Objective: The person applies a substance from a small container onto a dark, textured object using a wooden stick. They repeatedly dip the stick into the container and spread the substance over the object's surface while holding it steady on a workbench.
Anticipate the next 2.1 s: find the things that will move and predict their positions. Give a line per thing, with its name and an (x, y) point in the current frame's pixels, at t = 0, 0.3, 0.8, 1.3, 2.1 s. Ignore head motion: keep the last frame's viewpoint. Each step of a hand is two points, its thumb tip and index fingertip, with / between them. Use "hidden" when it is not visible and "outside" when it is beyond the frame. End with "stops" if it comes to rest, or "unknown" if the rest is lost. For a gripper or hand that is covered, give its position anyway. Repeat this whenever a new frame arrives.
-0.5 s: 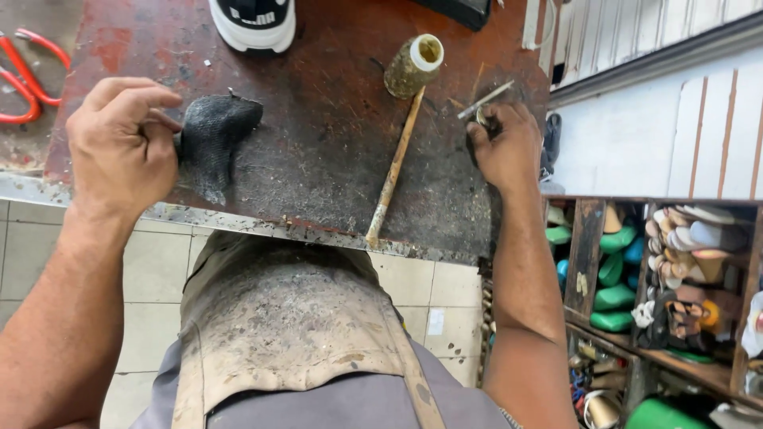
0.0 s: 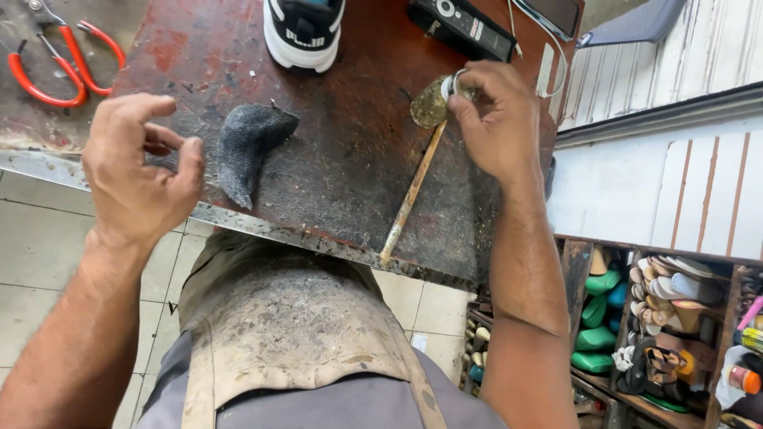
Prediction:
small round bottle cap: (460, 86) (445, 91) (425, 96) (84, 88) hidden
left hand: (185, 132)/(166, 109) (127, 170)/(99, 141) (69, 186)/(41, 168) (33, 331)/(60, 274) outside
right hand: (456, 95)/(459, 85) (448, 95)/(456, 85) (425, 101)/(456, 81) (56, 288)/(48, 213) (256, 152)/(246, 107)

